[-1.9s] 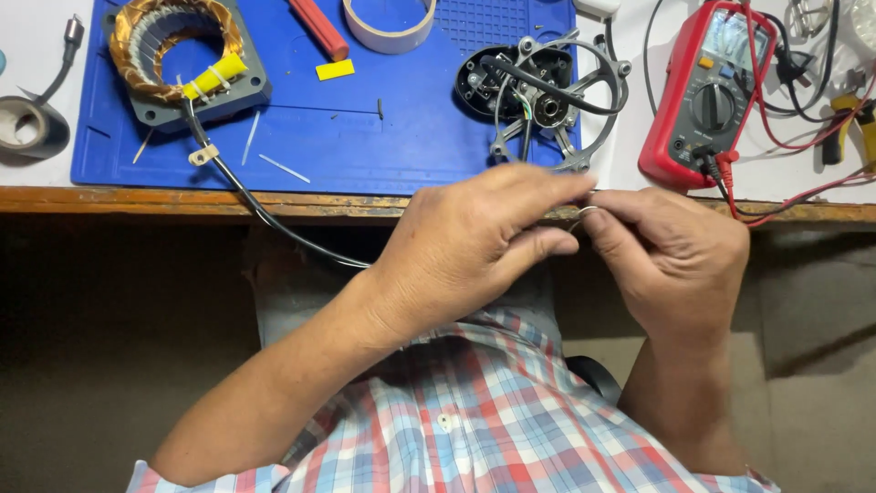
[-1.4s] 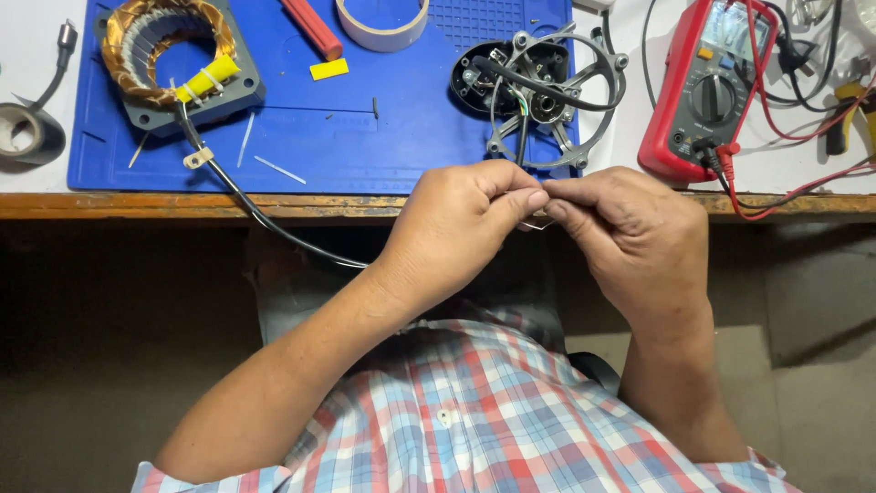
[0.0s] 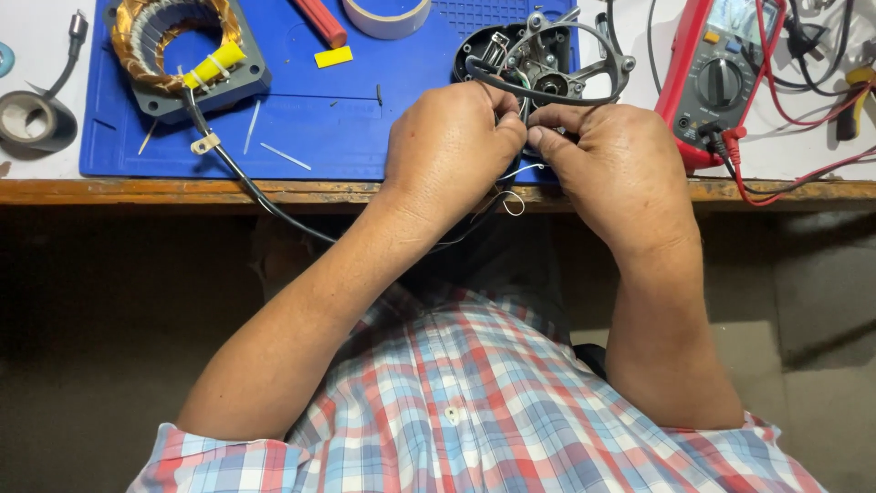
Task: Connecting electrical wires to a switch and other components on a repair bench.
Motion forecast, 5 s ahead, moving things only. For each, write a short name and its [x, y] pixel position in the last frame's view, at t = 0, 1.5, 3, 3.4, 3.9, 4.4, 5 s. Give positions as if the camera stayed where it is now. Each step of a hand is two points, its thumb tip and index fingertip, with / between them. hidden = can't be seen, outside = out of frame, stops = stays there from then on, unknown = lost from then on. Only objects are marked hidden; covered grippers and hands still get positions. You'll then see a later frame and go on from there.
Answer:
thin white wire: [515, 192] [515, 175] [566, 85] [557, 98] [529, 69] [506, 122] [501, 115]
black sleeved stator cable: [318, 236] [413, 253] [355, 243] [352, 249] [423, 268] [404, 278] [359, 267]
right hand: [538, 133]/[528, 128] [543, 110]/[532, 110] [589, 58]/[589, 54] [593, 27]/[598, 42] [553, 171]/[546, 159] [524, 129]/[518, 103] [582, 215]/[565, 148]

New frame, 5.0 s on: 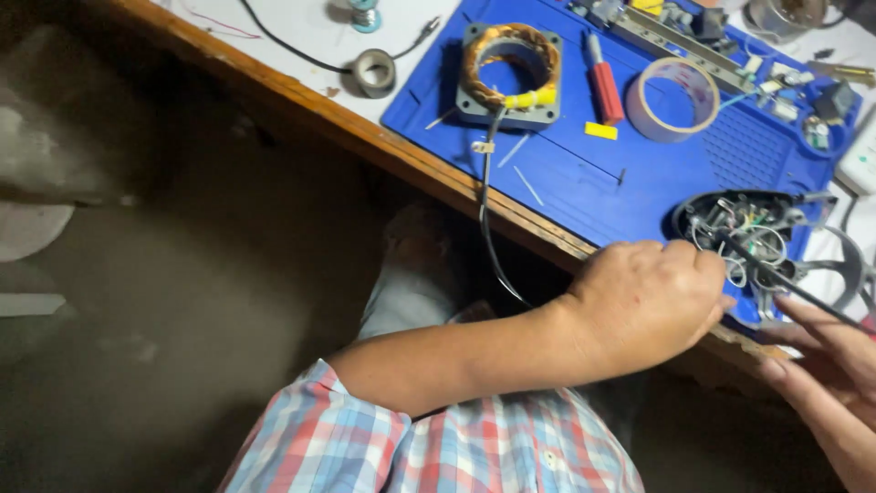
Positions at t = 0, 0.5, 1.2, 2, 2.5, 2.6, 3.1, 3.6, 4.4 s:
black sleeved stator cable: [513, 293] [554, 293] stops
black electrical tape roll: [374, 71] [384, 73] [570, 345] [555, 400] [555, 350] [612, 345] [547, 349] [532, 395] [533, 390]
short strip of black tape: hidden hidden hidden [604, 399] [603, 355] [658, 354] [582, 344] [560, 374] [565, 371]
yellow and black wire cutters: hidden hidden hidden outside outside outside [758, 435] [584, 413] [575, 405]
left hand: [729, 297]/[692, 279] [400, 99]/[376, 59] [558, 377]/[559, 364] [548, 398]/[547, 400] [573, 368]/[576, 357] [638, 360]/[640, 348] [571, 358]/[577, 356] [548, 421]/[557, 377] [551, 414]/[562, 375]
right hand: [765, 366]/[776, 299] [701, 405]/[693, 367] [595, 354]/[596, 355] [687, 418]/[672, 394] outside outside [733, 442]/[731, 407] [565, 421]/[559, 385] [548, 407]/[578, 404]

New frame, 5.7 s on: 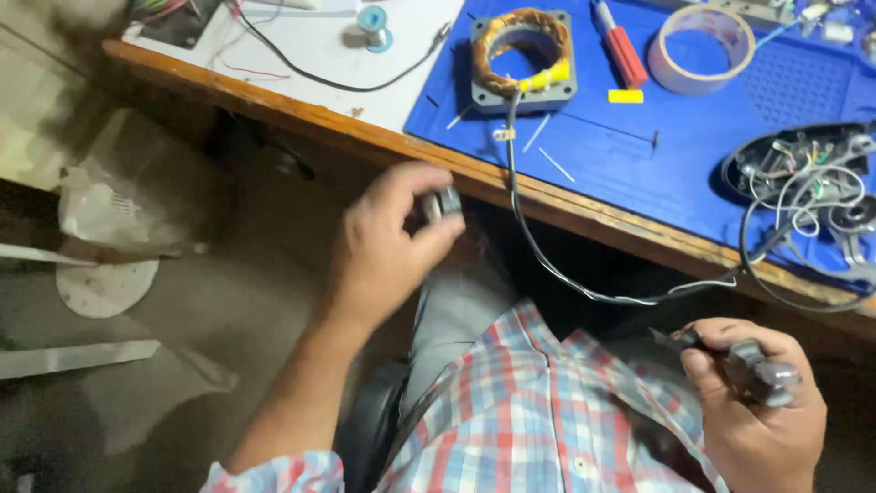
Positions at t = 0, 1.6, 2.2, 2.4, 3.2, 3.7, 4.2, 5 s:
thin white wire: [810, 199] [810, 199] [810, 199] [810, 199] [810, 199] [840, 193] outside outside
black sleeved stator cable: [582, 290] [582, 290] [582, 290] [582, 290] [633, 299] [540, 284] [539, 290] [544, 295]
short strip of black tape: [667, 337] [714, 345] [755, 348] [752, 346] outside outside hidden hidden
left hand: [451, 220]/[443, 177] [698, 351]/[704, 342] [729, 370]/[739, 347] [723, 370]/[737, 344] [660, 302]/[672, 283] [710, 305]/[723, 258] [710, 300]/[715, 258] [811, 278]/[771, 192]

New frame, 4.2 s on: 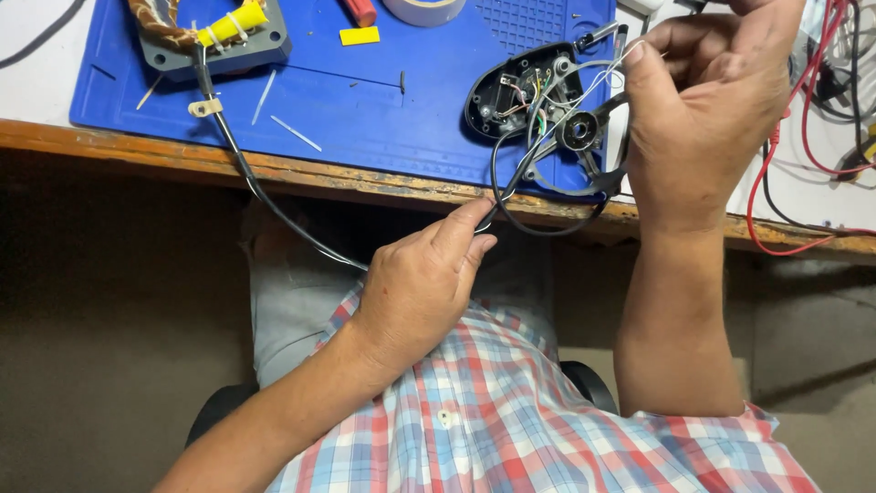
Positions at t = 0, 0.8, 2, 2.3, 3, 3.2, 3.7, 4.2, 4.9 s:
grey metal motor end bracket: [582, 130] [582, 130] [601, 86] [558, 102] [558, 102] [558, 102] [559, 112] [574, 74] [574, 79]
black plastic switch housing: [513, 93] [513, 93] [513, 93] [513, 93] [513, 93] [513, 93] [482, 118] stops
thin white wire: [582, 93] [586, 80] [562, 58] stops
black sleeved stator cable: [359, 266] [357, 275] [327, 261] [322, 272] [328, 275] [323, 281] [318, 280] [320, 278] [305, 274]
short strip of black tape: hidden hidden [578, 113] [555, 170] [511, 173] [508, 181] [506, 181] [506, 174] [494, 171]
left hand: [490, 243]/[484, 201] [544, 209]/[508, 127] [498, 158]/[511, 155] [491, 180]/[506, 166] [494, 175]/[510, 186] [489, 179]/[506, 185] [487, 182]/[500, 185] [490, 183]/[500, 196] [486, 164]/[495, 229]
right hand: [635, 38]/outside [637, 19]/outside [566, 171]/[571, 126] [561, 163]/[545, 168] [513, 164]/[525, 170] [558, 132]/[554, 100] [524, 154]/[513, 144] [509, 170]/[523, 152] [509, 163]/[520, 150]

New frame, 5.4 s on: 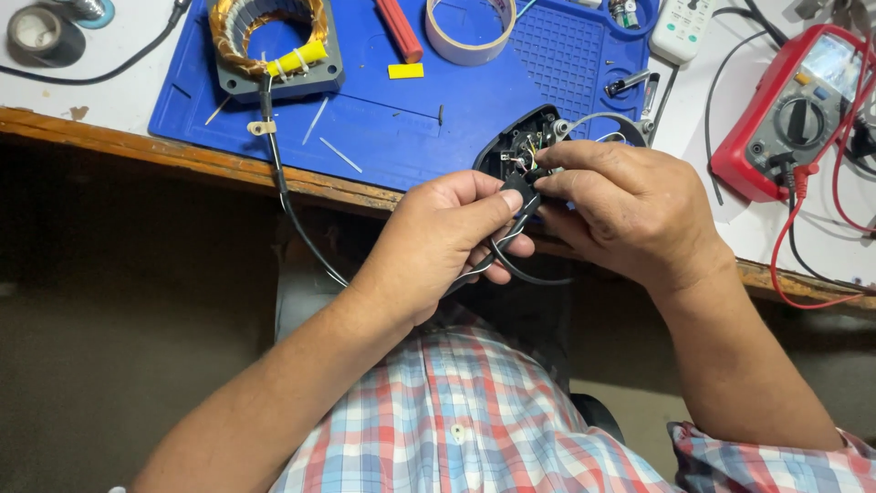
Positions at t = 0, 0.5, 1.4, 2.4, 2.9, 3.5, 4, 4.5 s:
grey metal motor end bracket: [591, 129] [594, 129] [606, 125] [611, 124] [608, 123] [605, 122] [600, 120] [591, 174]
black plastic switch housing: [515, 151] [516, 149] [515, 148] [525, 131] [527, 139] [526, 142] [525, 154] [530, 165]
black sleeved stator cable: [341, 281] [340, 282] [351, 282] [359, 289] [363, 279] [372, 284] [333, 256] [357, 271]
left hand: [519, 195]/[523, 211] [513, 189]/[524, 210] [516, 200]/[521, 219] [509, 177]/[522, 199] [533, 194]/[511, 199] [509, 186]/[520, 219] [525, 221]/[502, 175] [484, 277]/[482, 259]
right hand: [538, 197]/[551, 182] [542, 191]/[535, 188] [545, 182]/[538, 175] [554, 182]/[548, 170] [565, 166]/[556, 163] [564, 167]/[558, 170] [561, 176]/[555, 169] [623, 197]/[623, 192]

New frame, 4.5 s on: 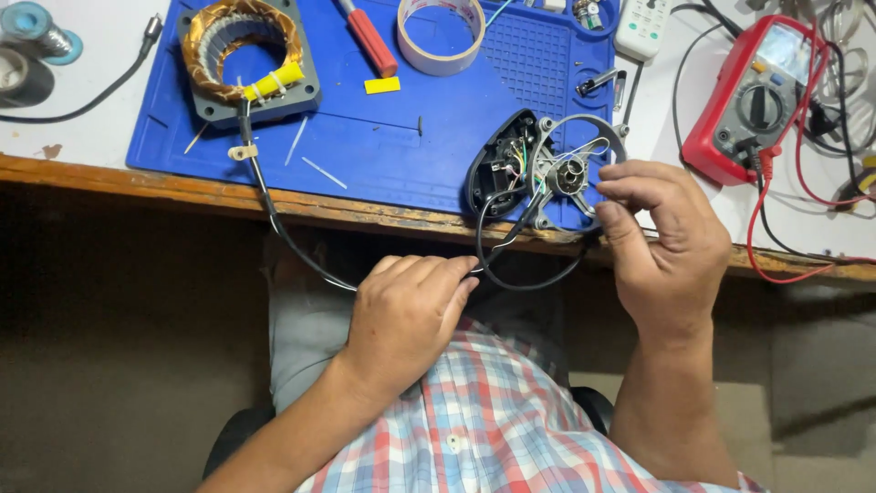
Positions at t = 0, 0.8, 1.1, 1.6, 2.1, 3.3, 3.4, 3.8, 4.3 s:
grey metal motor end bracket: [571, 174] [571, 174] [573, 179] [593, 193] [608, 172] [624, 168] [624, 167] [620, 166] [617, 165]
thin white wire: [575, 151] [550, 155] [597, 141] [597, 141] [597, 141] [613, 125] [612, 124] [609, 121] [579, 132]
black sleeved stator cable: [349, 286] [358, 286] [351, 286] [374, 282] [366, 274] [427, 278] stops
left hand: [475, 281]/[472, 264] [487, 290]/[488, 270] [479, 296]/[483, 271] [503, 269]/[507, 256] [509, 249]/[494, 241] [562, 153]/[575, 159] [562, 154]/[575, 159] [559, 161]/[559, 156] [562, 139]/[564, 132]
right hand: [601, 193]/[601, 189] [581, 164]/[588, 147] [606, 161]/[623, 122] [660, 185]/[686, 182] [670, 159]/[693, 138] [682, 165]/[708, 164] [684, 164]/[709, 161] [678, 161]/[707, 160] [676, 162]/[706, 153]

